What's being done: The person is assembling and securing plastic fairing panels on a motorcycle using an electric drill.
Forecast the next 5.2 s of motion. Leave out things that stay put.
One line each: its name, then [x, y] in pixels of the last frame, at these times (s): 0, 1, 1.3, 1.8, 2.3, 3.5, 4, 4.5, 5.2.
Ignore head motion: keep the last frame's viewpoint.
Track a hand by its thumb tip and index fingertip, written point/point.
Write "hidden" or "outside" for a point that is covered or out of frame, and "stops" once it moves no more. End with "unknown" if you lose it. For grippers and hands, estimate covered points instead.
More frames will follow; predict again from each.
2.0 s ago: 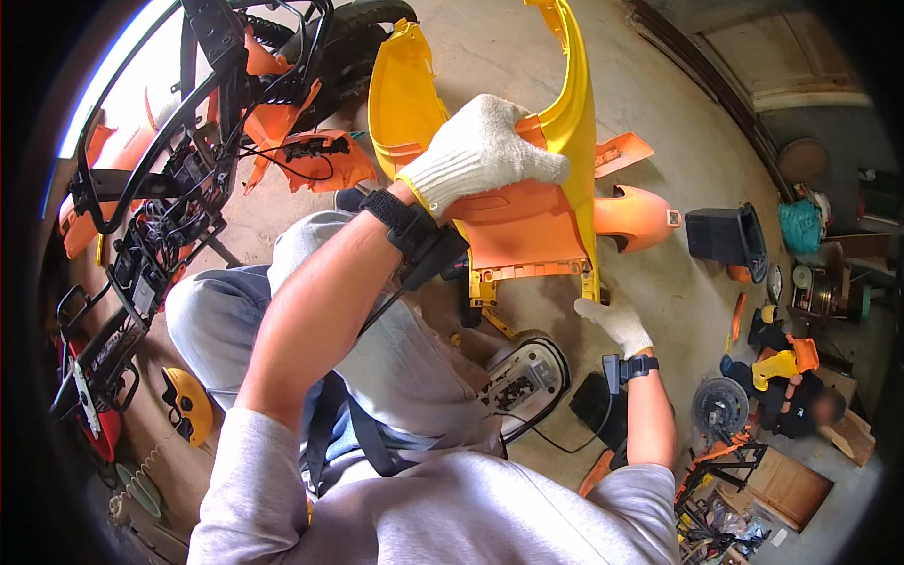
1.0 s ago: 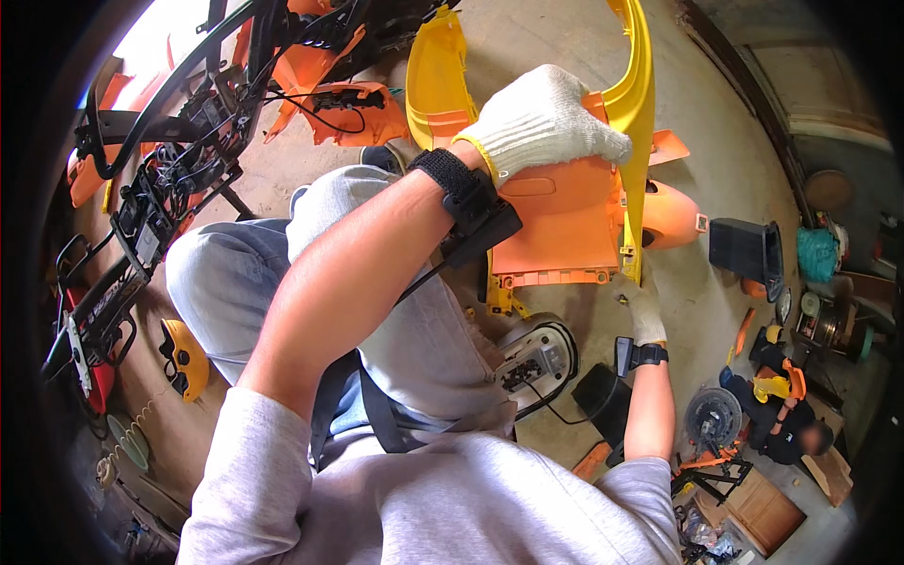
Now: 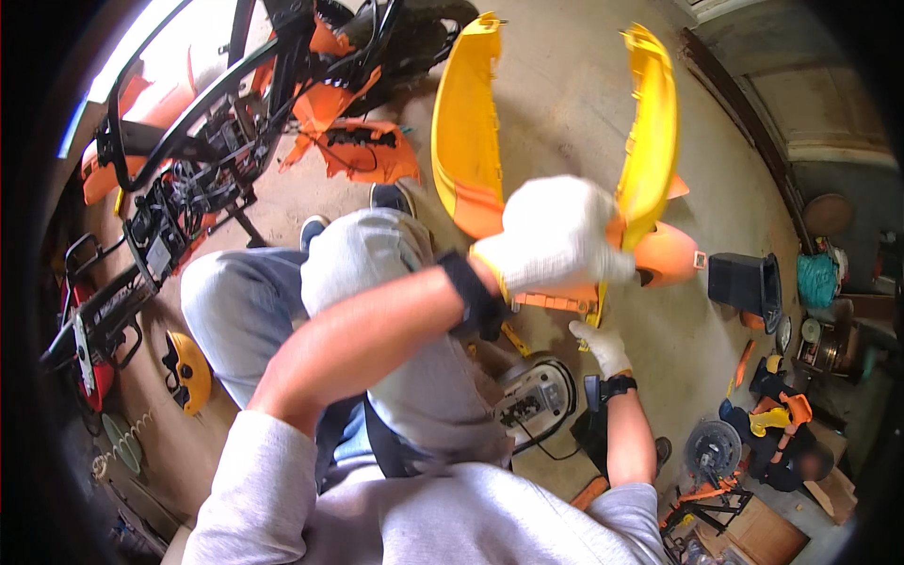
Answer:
orange center cover with attached yellow side fairing: [476, 205] [505, 214] [514, 193] [532, 180] hidden outside [607, 52] [592, 150] [552, 180]
separate yellow side fairing panel: [647, 162] [699, 304] [685, 256] [699, 291] [817, 213] [869, 270] [648, 127] [679, 214] [683, 211]
left hand: [627, 268]/[600, 238] [563, 419]/[579, 407] [591, 375]/[585, 355] [587, 358]/[593, 344] [661, 388]/[683, 388] [735, 433]/[785, 434] [639, 211]/[635, 160] [602, 247]/[596, 214] [535, 208]/[548, 165]
right hand: [573, 325]/[583, 311] [539, 302]/[565, 287] [527, 280]/[553, 264] [520, 244]/[546, 214] [536, 177]/[561, 116] [648, 169]/[693, 140] [571, 192]/[605, 187] [566, 275]/[562, 278] [581, 263]/[579, 263]

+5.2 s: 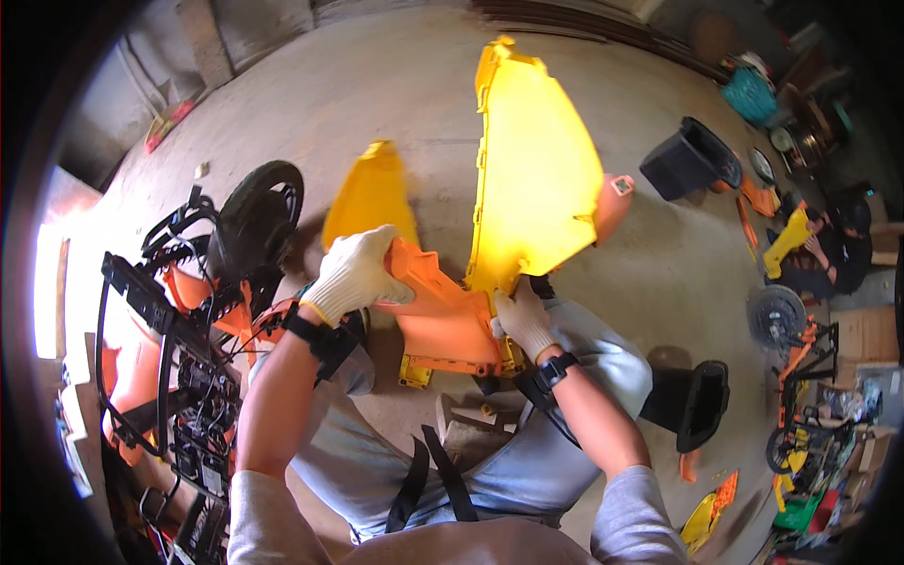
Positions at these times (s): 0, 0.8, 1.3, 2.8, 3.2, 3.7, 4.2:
orange center cover with attached yellow side fairing: [403, 261] [351, 260] [350, 256] [345, 257] [365, 251] [354, 255] [358, 247]
separate yellow side fairing panel: [530, 184] [465, 248] [448, 249] [436, 237] [446, 224] [484, 240] [495, 272]
left hand: [404, 295]/[394, 251] [434, 288]/[431, 229] [400, 302]/[397, 235] [427, 272]/[418, 219] [446, 289]/[447, 230] [439, 286]/[436, 229] [444, 279]/[442, 220]
right hand: [499, 289]/[503, 287] [494, 338]/[499, 333] [500, 278]/[501, 285] [500, 281]/[494, 218] [490, 268]/[483, 219] [537, 225]/[530, 200] [543, 265]/[542, 249]

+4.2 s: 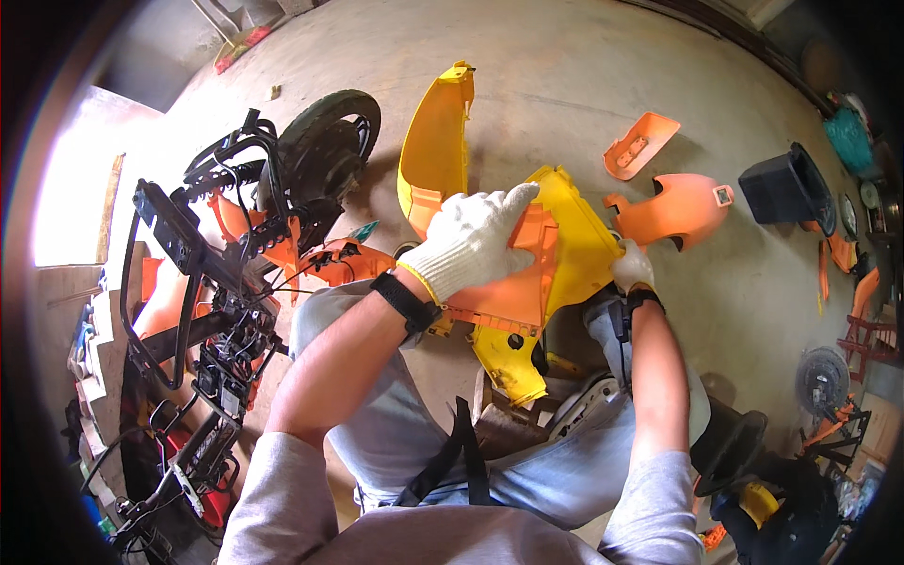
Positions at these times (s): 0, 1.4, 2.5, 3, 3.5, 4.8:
orange center cover with attached yellow side fairing: [431, 201] [449, 179] [459, 208] [477, 212] [479, 208] [468, 172]
separate yellow side fairing panel: [572, 254] [576, 348] stops
left hand: [521, 256]/[531, 190] [552, 236]/[537, 174] [568, 258]/[553, 217] [560, 299]/[555, 271] [598, 352]/[598, 355] [531, 252]/[530, 201]
right hand: [621, 257]/[623, 240] [445, 299]/[415, 293] [539, 265]/[577, 211] [542, 271]/[563, 238] [537, 263]/[550, 229] [548, 260]/[552, 231]

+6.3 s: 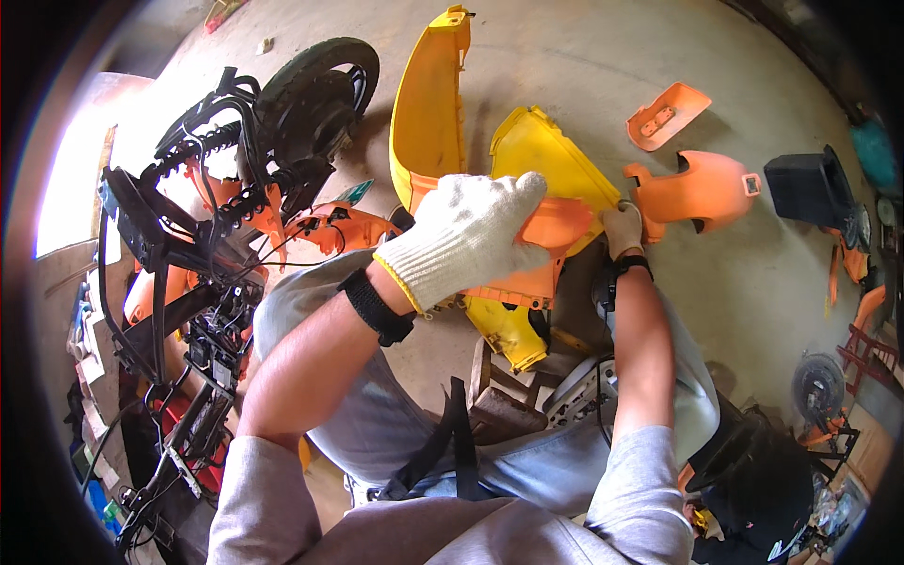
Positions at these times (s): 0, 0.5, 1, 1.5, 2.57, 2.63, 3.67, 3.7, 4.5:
orange center cover with attached yellow side fairing: [428, 177] [417, 162] [408, 148] [431, 167] [429, 159] [428, 165] [400, 153] [402, 155] [423, 176]
separate yellow side fairing panel: [554, 177] [544, 142] [602, 173] [567, 215] [544, 214] [538, 202] [552, 237] [549, 239] [584, 219]
left hand: [534, 252]/[517, 203] [506, 230]/[512, 178] [503, 219]/[516, 158] [516, 231]/[527, 187] [529, 225]/[526, 170] [530, 225]/[529, 168] [521, 226]/[512, 167] [523, 227]/[514, 168] [534, 262]/[538, 210]
right hand: [602, 210]/[610, 197] [604, 204]/[605, 180] [653, 235]/[683, 196] [590, 244]/[609, 208] [617, 208]/[604, 198] [619, 209]/[607, 196] [639, 247]/[614, 234] [640, 251]/[614, 243] [668, 276]/[648, 277]

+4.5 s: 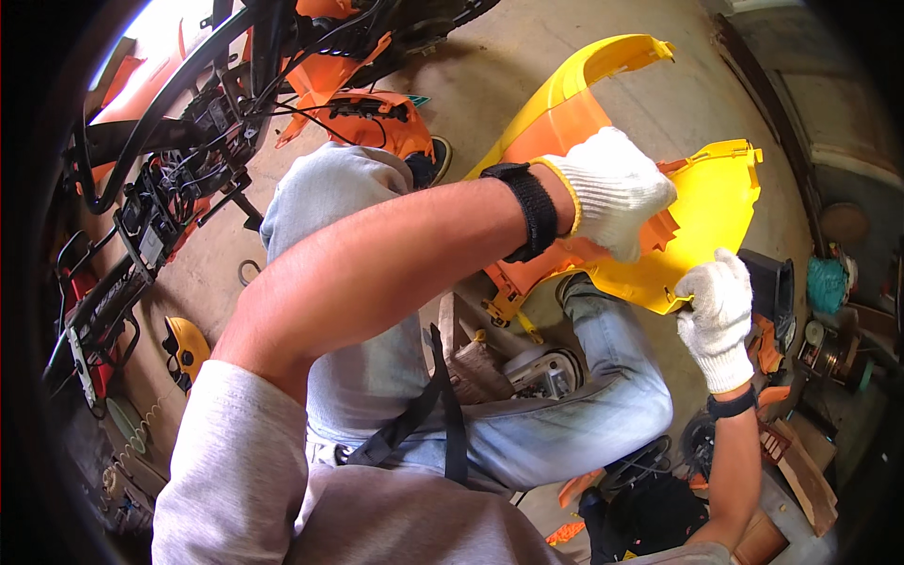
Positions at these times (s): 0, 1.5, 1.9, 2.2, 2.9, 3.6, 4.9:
orange center cover with attached yellow side fairing: [554, 124] [573, 129] [576, 137] [580, 145] [573, 143] [619, 104] [604, 128]
separate yellow side fairing panel: [692, 233] [694, 211] [696, 225] [700, 225] [718, 228] [738, 218] [684, 254]
left hand: [621, 243]/[633, 206] [638, 254]/[640, 212] [631, 266]/[638, 227] [638, 283]/[646, 245] [645, 283]/[653, 224] [657, 246]/[670, 208] [573, 266]/[594, 254]
right hand: [690, 297]/[690, 291] [682, 273]/[681, 255] [687, 281]/[697, 227] [686, 282]/[698, 227] [679, 259]/[686, 224] [696, 269]/[646, 246] [714, 372]/[710, 334]

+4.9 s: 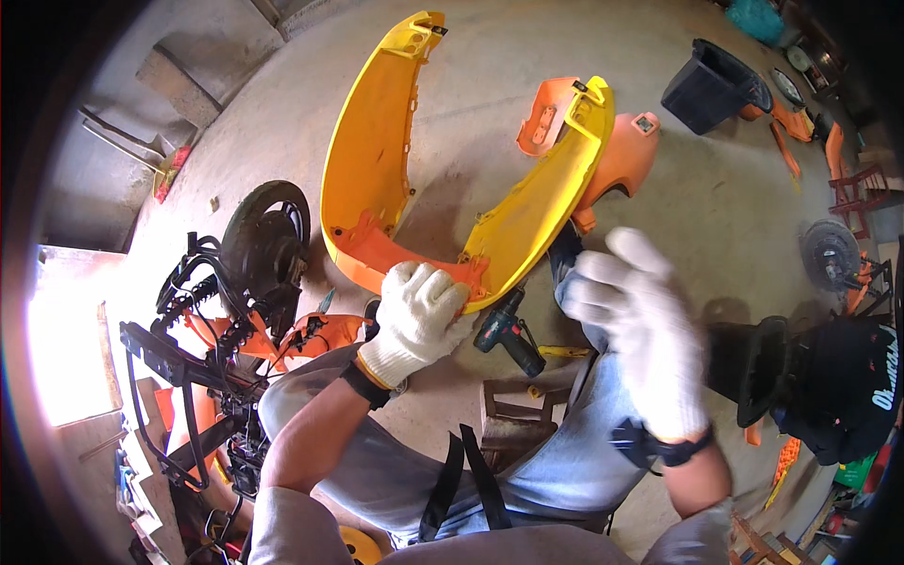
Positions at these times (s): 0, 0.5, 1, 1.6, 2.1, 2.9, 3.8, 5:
orange center cover with attached yellow side fairing: [364, 229] [368, 231] [412, 201] [376, 209] [391, 221] [355, 239] [330, 265] [336, 297]
separate yellow side fairing panel: [544, 198] [554, 226] [517, 202] [458, 241] [503, 248] [531, 207] [443, 177] [456, 198]
left hand: [465, 318]/[463, 298] [458, 340]/[464, 318] [453, 300]/[449, 288] [445, 270]/[428, 250] [469, 291]/[456, 277] [476, 307]/[467, 293] [447, 286]/[432, 277] [459, 345]/[441, 337]
right hand: [648, 276]/[622, 238] [702, 400]/[696, 392] [656, 435]/[668, 422] [614, 416]/[619, 411] [608, 412]/[620, 406] [630, 329]/[638, 326] [690, 266]/[686, 274] [454, 312]/[459, 302]

